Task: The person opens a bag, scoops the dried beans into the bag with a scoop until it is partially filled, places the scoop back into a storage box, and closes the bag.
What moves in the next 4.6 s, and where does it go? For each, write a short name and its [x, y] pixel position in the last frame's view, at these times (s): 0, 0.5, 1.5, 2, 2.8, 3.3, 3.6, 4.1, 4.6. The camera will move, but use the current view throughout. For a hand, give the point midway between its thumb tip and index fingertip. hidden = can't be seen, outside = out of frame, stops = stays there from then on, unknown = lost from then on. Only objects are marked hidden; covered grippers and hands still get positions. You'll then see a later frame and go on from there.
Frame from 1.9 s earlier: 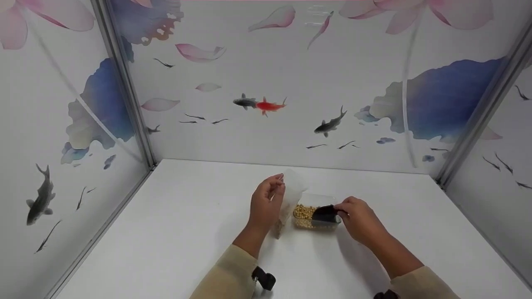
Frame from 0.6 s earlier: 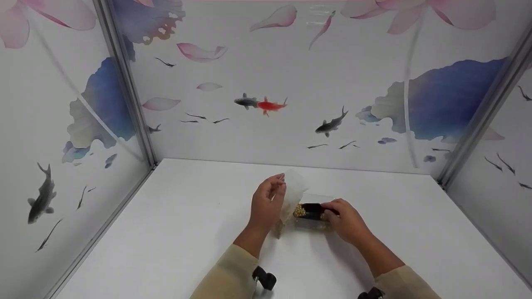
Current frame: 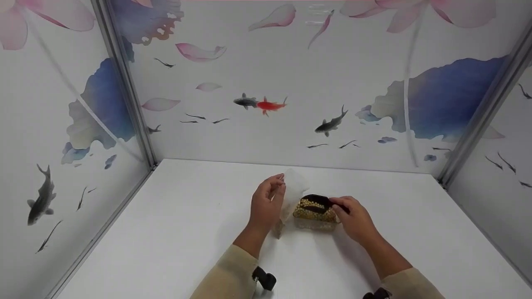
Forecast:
black scoop: [318, 203] [321, 196] [315, 179] [313, 178] [331, 182] [328, 198] [328, 205] [327, 207] [322, 206]
right hand: [334, 203] [339, 197] [332, 179] [328, 178] [347, 183] [342, 197] [340, 203] [339, 203] [333, 203]

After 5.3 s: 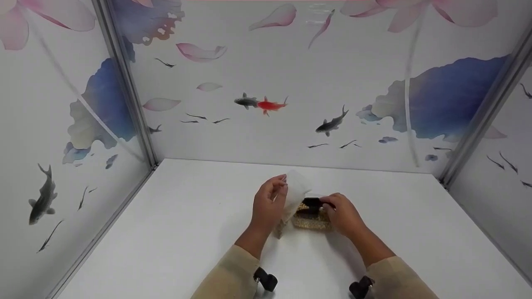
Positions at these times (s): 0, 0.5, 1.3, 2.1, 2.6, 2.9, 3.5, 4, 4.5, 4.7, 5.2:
black scoop: [313, 205] [315, 201] [321, 189] [317, 180] [315, 178] [320, 178] [333, 191] [329, 205] [325, 212] [322, 213] [313, 212]
right hand: [325, 203] [328, 200] [338, 189] [335, 180] [332, 179] [338, 179] [351, 191] [344, 204] [336, 209] [333, 209] [324, 211]

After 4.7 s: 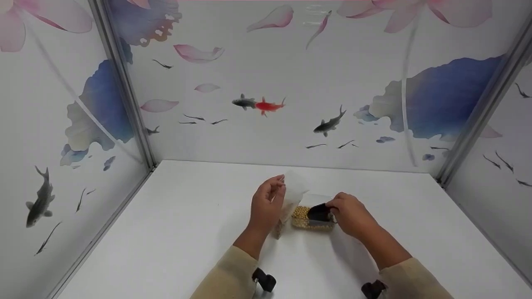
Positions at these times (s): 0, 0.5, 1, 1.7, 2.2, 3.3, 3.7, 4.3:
black scoop: [321, 213] [312, 213] [311, 210] [315, 204] [323, 183] [313, 180] [326, 179] [326, 197]
right hand: [331, 209] [322, 211] [324, 207] [331, 202] [341, 184] [331, 179] [343, 180] [342, 196]

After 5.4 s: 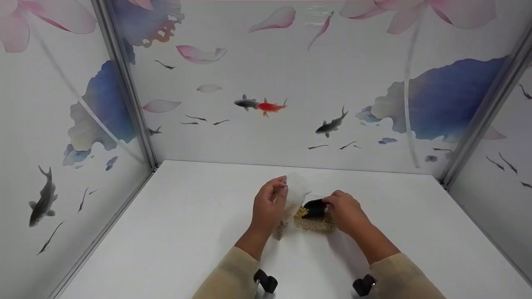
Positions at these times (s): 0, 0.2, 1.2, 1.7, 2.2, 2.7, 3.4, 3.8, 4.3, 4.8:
black scoop: [315, 208] [311, 209] [316, 202] [320, 197] [322, 176] [309, 179] [310, 178] [327, 172] [321, 194] [312, 212]
right hand: [328, 205] [324, 207] [332, 203] [337, 196] [342, 179] [329, 179] [329, 178] [345, 173] [336, 193] [326, 209]

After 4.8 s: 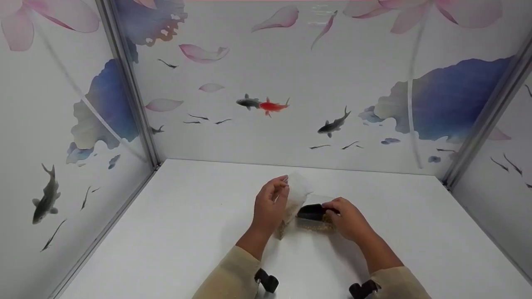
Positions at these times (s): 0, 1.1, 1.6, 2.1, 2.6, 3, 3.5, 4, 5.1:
translucent plastic bag: [291, 203] [282, 208] [278, 210] [274, 215] [269, 216] [269, 217] [270, 217] [269, 219] [271, 222]
black scoop: [314, 212] [334, 212] stops
left hand: [292, 187] [284, 188] [271, 176] [270, 186] [263, 189] [261, 189] [263, 188] [271, 191] [277, 195]
right hand: [328, 209] [296, 191] [292, 194] [293, 195] [293, 197] [295, 197] [294, 197] [288, 195] [281, 197]

